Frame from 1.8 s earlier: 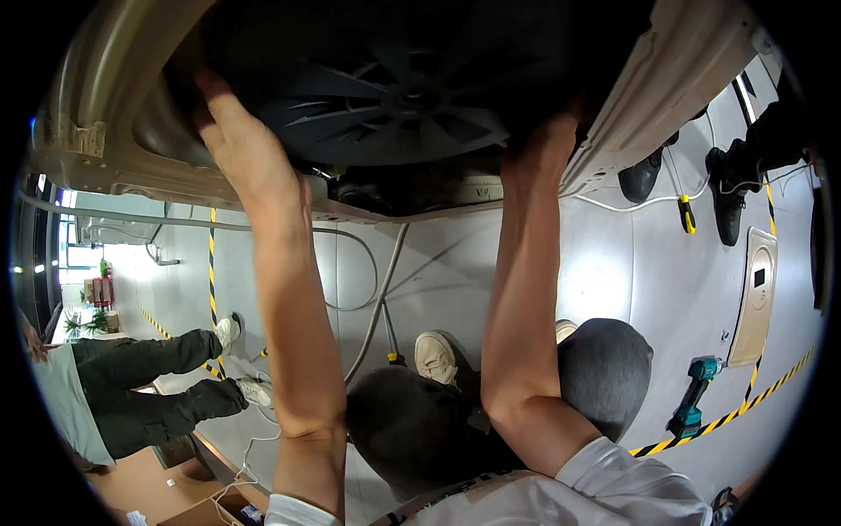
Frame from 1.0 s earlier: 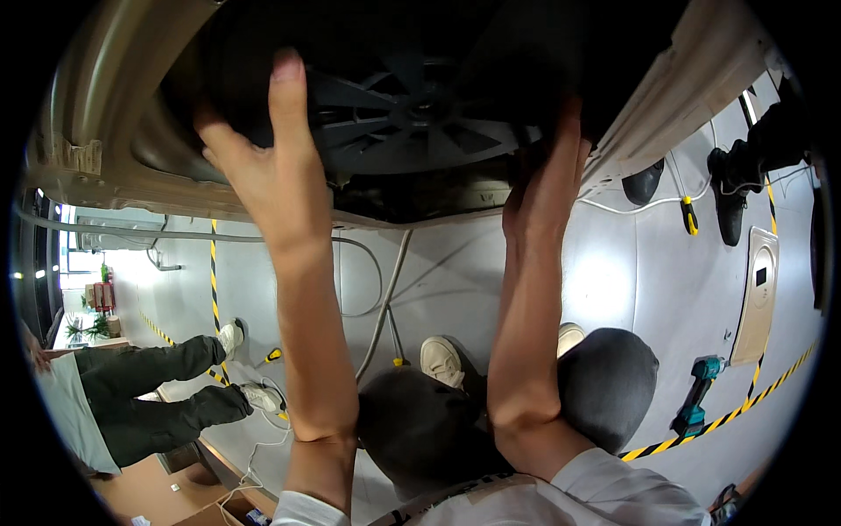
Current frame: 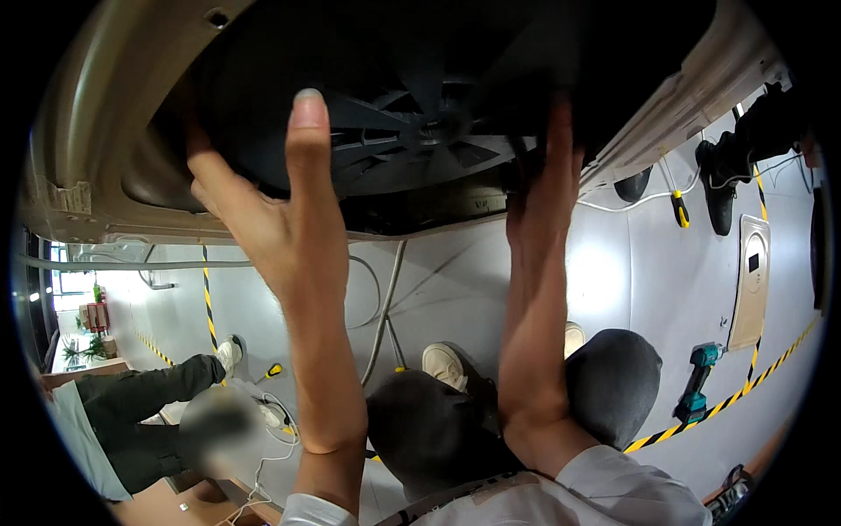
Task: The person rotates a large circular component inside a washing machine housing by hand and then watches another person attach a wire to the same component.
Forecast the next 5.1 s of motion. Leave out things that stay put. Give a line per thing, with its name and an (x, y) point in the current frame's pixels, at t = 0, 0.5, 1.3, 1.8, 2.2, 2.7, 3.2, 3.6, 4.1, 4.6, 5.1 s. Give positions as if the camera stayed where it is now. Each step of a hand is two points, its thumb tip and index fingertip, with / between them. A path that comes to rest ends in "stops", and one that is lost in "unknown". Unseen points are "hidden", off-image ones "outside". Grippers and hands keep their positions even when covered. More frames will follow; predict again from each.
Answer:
left hand: (314, 98)/(204, 118) (297, 84)/(209, 83) (267, 113)/(218, 102) (244, 142)/(213, 112) (217, 114)/(215, 103) (277, 108)/(228, 95) (287, 124)/(219, 118) (288, 127)/(210, 113) (267, 135)/(252, 121) (243, 133)/(245, 115) (197, 132)/(201, 106)
right hand: (570, 113)/(558, 107) (583, 108)/(561, 90) (579, 125)/(558, 106) (589, 112)/(563, 92) (587, 107)/(562, 90) (583, 115)/(560, 94) (575, 126)/(551, 101) (577, 135)/(559, 104) (585, 121)/(561, 95) (579, 123)/(557, 98) (574, 133)/(552, 110)

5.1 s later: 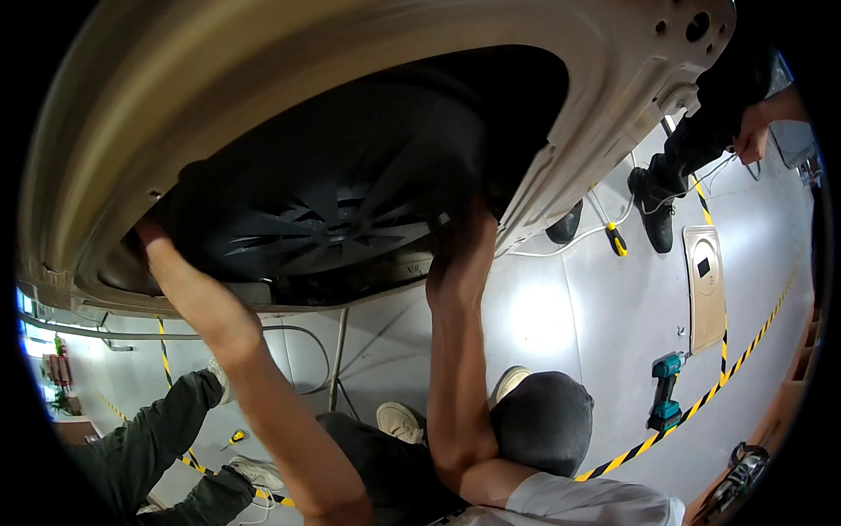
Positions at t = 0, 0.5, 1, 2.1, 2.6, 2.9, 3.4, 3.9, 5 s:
left hand: (151, 230)/(153, 198) (145, 219)/(133, 203) (168, 207)/(160, 208) (220, 270)/(204, 250) (217, 419)/(246, 412) outside/(268, 525) outside outside outside
right hand: (486, 203)/(467, 181) (488, 181)/(463, 160) (504, 180)/(472, 153) (464, 260)/(457, 246) (511, 416)/(515, 407) (484, 501)/(489, 486) outside outside outside

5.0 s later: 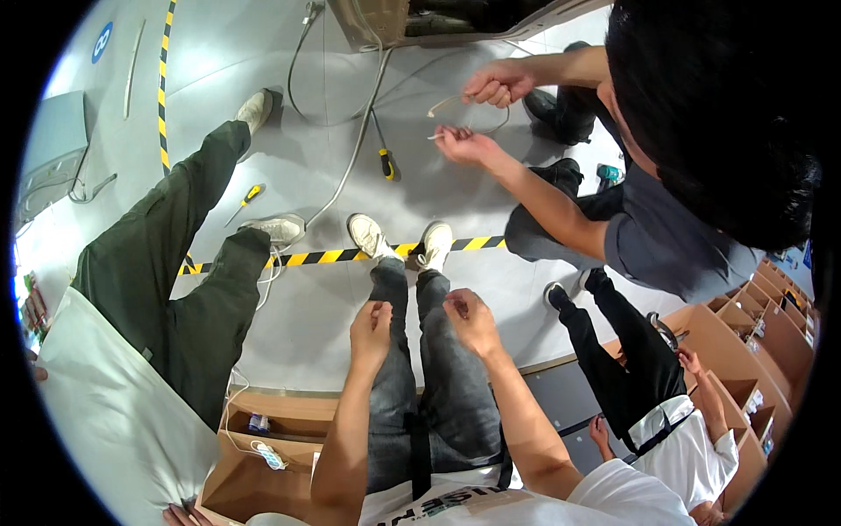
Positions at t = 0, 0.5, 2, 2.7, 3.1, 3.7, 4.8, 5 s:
left hand: (387, 305)/(389, 310) (413, 315)/(412, 316) (431, 230)/(432, 222) (426, 205)/(427, 199) stops
right hand: (446, 306)/(451, 299) (462, 309)/(466, 301) (430, 241)/(432, 226) (428, 217)/(432, 206) stops

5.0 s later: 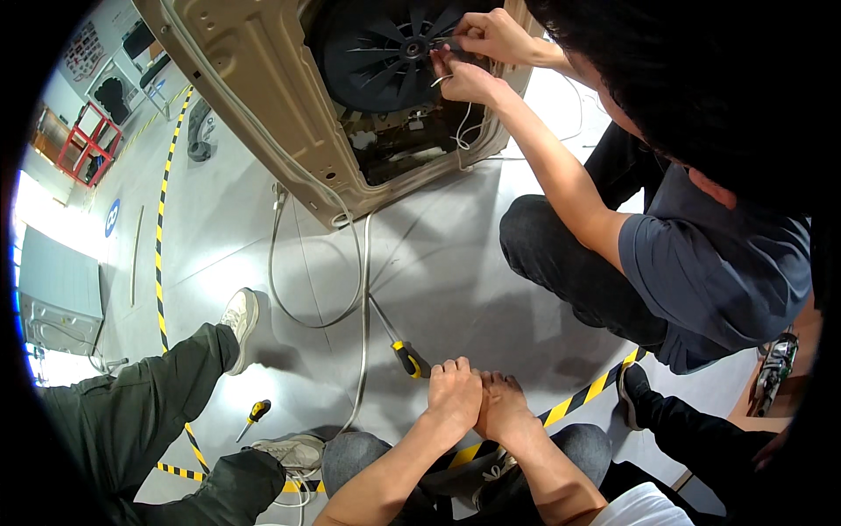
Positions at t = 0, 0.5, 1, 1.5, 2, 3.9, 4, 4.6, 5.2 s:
left hand: (466, 394)/(466, 382) (467, 392)/(466, 380) (477, 392)/(476, 379) (483, 390)/(479, 378) (481, 390)/(480, 377) stops

